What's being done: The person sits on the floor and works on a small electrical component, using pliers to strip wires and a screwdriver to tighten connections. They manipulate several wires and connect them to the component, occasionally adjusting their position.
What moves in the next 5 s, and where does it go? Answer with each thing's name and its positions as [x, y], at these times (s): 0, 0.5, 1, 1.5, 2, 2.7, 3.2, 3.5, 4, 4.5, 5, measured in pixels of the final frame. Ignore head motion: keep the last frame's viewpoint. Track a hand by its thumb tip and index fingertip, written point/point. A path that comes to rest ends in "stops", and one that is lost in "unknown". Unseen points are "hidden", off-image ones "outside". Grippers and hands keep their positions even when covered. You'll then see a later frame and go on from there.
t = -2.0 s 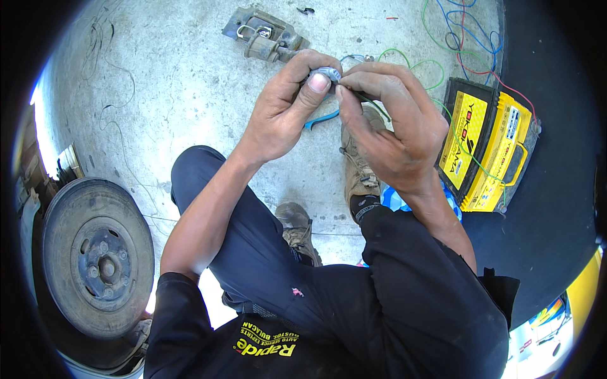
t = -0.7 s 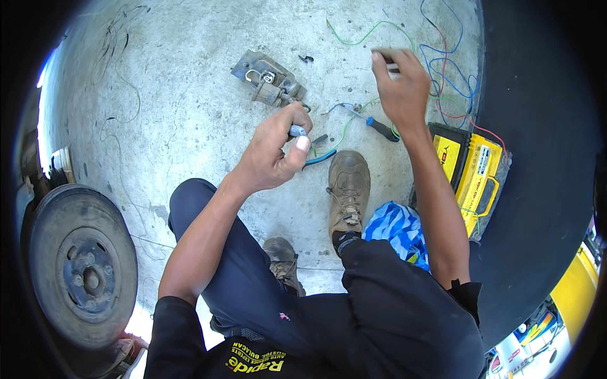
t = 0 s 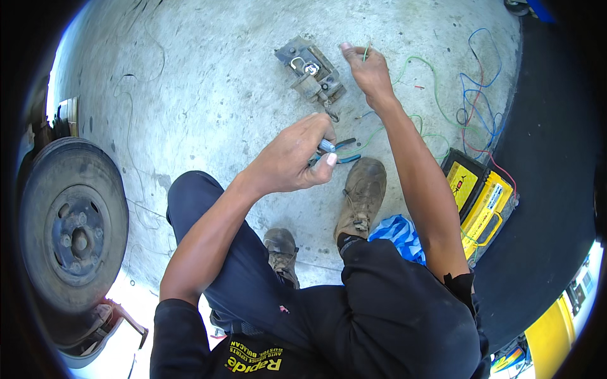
metal lamp housing with socket and cable: [309, 70] [302, 70] [311, 66] [326, 79] stops
small halogen bulb: [326, 146] [324, 139] [301, 118] [319, 115] [340, 125] [339, 125] [339, 123] [339, 124] [336, 119] [336, 136] [337, 152]
green wire joined to red lead: [410, 59] [402, 70] [399, 77] [420, 109] [428, 125] [421, 121] [421, 119] [424, 122] [431, 122] [425, 119] [423, 117]
green battery lead wire: [372, 135] [413, 122] [415, 122] [341, 146] [352, 151] [350, 151] [351, 150] [352, 152] [352, 150] [371, 154] [372, 157]
left hand: [336, 157]/[325, 143] [333, 150]/[324, 137] [312, 123]/[298, 124] [329, 123]/[321, 119] [347, 135]/[343, 129] [347, 134]/[342, 130] [347, 133]/[343, 130] [348, 133]/[344, 128] [345, 128]/[341, 126] [342, 155]/[333, 144] [342, 163]/[338, 141]
right hand: [340, 51]/[353, 55] [319, 84]/[326, 80] [317, 85]/[329, 82] [361, 106]/[357, 109] [376, 130]/[360, 152] [368, 129]/[357, 152] [365, 128]/[354, 147] [363, 125]/[353, 139] [377, 121]/[366, 122] [379, 127]/[377, 127] [368, 138]/[367, 134]

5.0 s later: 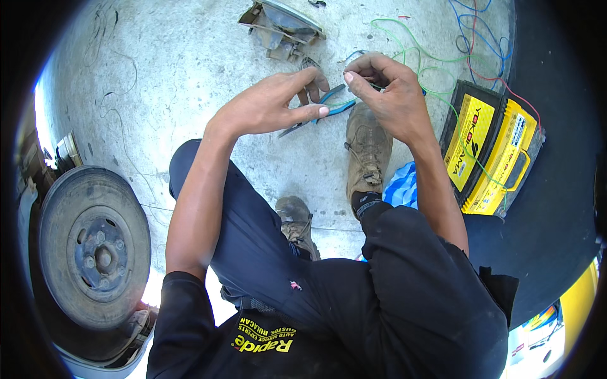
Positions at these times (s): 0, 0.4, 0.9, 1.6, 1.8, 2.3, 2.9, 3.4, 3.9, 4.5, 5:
small halogen bulb: [309, 98] [314, 111] [314, 111] [314, 111] [314, 111] hidden hidden hidden hidden hidden hidden
green wire joined to red lead: [387, 20] [381, 21] [393, 25] [390, 29] [387, 31] [384, 31] [387, 34] [388, 36] [388, 35] [375, 34] [381, 35]
left hand: [327, 111]/[320, 89] [328, 81]/[332, 64] [291, 34]/[300, 57] [326, 58]/[321, 83] [328, 50]/[321, 58] [348, 83]/[342, 70] [336, 62]/[338, 76] [346, 76]/[339, 66] [344, 81]/[338, 66] [346, 91]/[344, 94] [323, 77]/[330, 86]
right hand: [349, 76]/[349, 73] [344, 81]/[347, 77] [382, 62]/[383, 62] [351, 79]/[355, 68] [364, 78]/[367, 72] [355, 79]/[356, 75] [357, 81]/[359, 73] [354, 79]/[357, 72] [354, 80]/[358, 75] [360, 90]/[363, 83] [354, 89]/[357, 80]

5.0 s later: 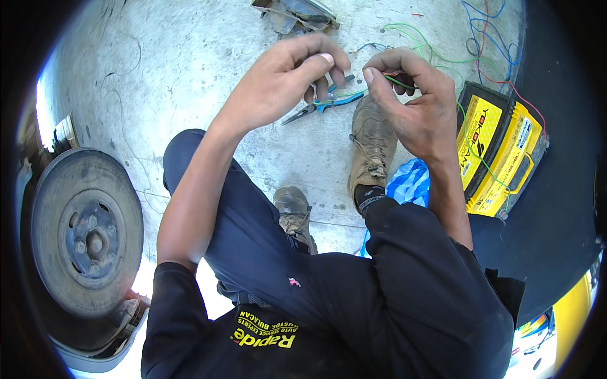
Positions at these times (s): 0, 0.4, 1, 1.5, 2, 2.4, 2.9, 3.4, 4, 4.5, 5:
green wire joined to red lead: [400, 25] [399, 26] [408, 30] [416, 34] [402, 24] stops
left hand: [339, 60]/[344, 71] [350, 67]/[348, 60] [326, 103]/[328, 85] [328, 101]/[329, 89] [326, 100]/[327, 88] [327, 100]/[326, 87] [326, 98]/[323, 86] [325, 95]/[326, 83] stops
right hand: [369, 75]/[373, 67] [365, 73]/[368, 65] [349, 95]/[352, 89] [346, 97]/[350, 92] [345, 97]/[348, 90] [346, 98]/[349, 92] [345, 95]/[347, 89] [350, 91]/[353, 86] [343, 93]/[346, 88] [343, 92]/[347, 87] [347, 90]/[350, 86]

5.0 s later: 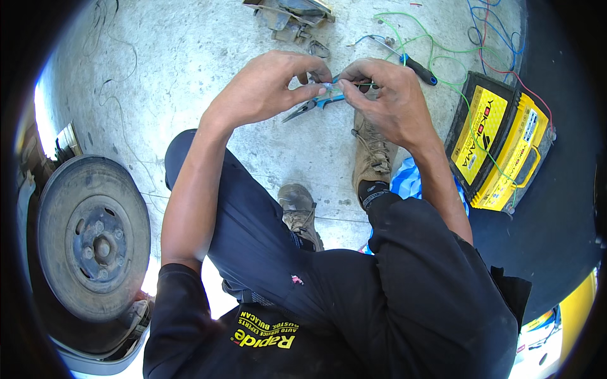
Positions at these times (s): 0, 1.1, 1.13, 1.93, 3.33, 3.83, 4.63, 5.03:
green wire joined to red lead: [398, 13] [402, 14] [402, 14] [402, 12] [408, 13] [411, 14] [403, 9] [402, 8]
green battery lead wire: [391, 54] [393, 56] [393, 56] [393, 54] [360, 86] [356, 87] [401, 47] [404, 45]
right hand: [345, 85]/[348, 80] [344, 87]/[346, 80] [344, 87]/[346, 80] [341, 87]/[344, 80] [354, 92]/[346, 78] [352, 96]/[349, 85] [363, 96]/[362, 90] [361, 93]/[358, 87]

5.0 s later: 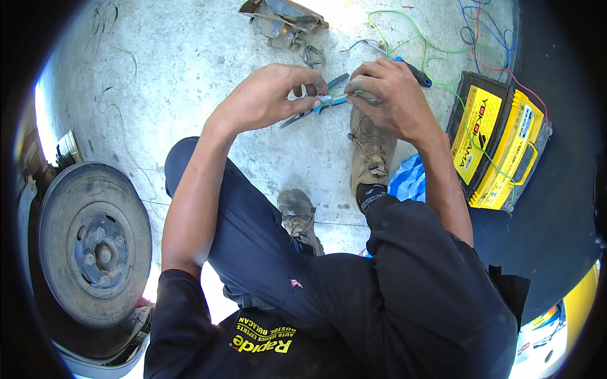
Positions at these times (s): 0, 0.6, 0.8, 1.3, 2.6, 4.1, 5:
metal lamp housing with socket and cable: [285, 22] [285, 22] [285, 22] [285, 22] [285, 22] [290, 18] [184, 74]
green battery lead wire: [396, 47] [404, 42] [404, 42] [400, 44] [374, 70] [407, 79] [407, 79]
black and blue screwdriver: [403, 63] [403, 63] [403, 63] [403, 63] [403, 63] [345, 114] [313, 104]
left hand: [317, 102]/[321, 91] [317, 102]/[321, 92] [313, 99]/[316, 91] [307, 99]/[309, 90] [317, 101]/[317, 89] [290, 28]/outside [151, 57]/[176, 46]
right hand: [355, 98]/[352, 91] [346, 87]/[343, 83] [339, 86]/[335, 81] [348, 87]/[349, 82] [315, 116]/[320, 105] [329, 131]/[317, 122] [315, 108]/[312, 91]

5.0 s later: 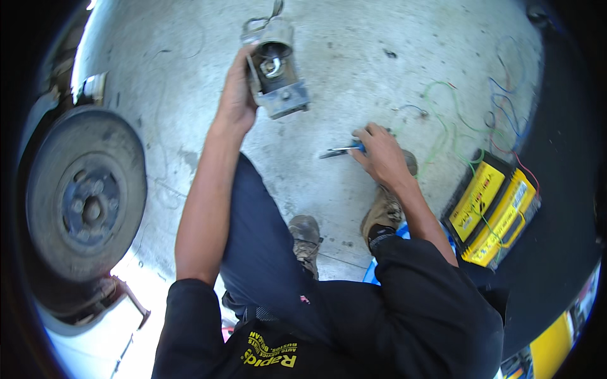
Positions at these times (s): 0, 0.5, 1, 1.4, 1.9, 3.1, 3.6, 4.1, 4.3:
metal lamp housing with socket and cable: [275, 76] [329, 102] [338, 104] [340, 100] [334, 95] [335, 103] [330, 99] stops
thin grey ring: hidden hidden hidden hidden hidden [369, 95] [262, 74] hidden hidden
left hand: [252, 44]/[271, 46] [339, 81]/[324, 86] [343, 78]/[332, 91] [347, 75]/[332, 78] [328, 67]/[323, 61] [356, 74]/[365, 67] [260, 63]/[268, 64] [183, 61]/[195, 57] [250, 81]/[265, 79]
right hand: [356, 150]/[358, 135] [387, 98]/[373, 103] [371, 104]/[380, 96] [371, 110]/[367, 104] [366, 118]/[365, 109] [386, 97]/[380, 95] [362, 111]/[359, 89] [356, 117]/[354, 91] [360, 114]/[355, 87]

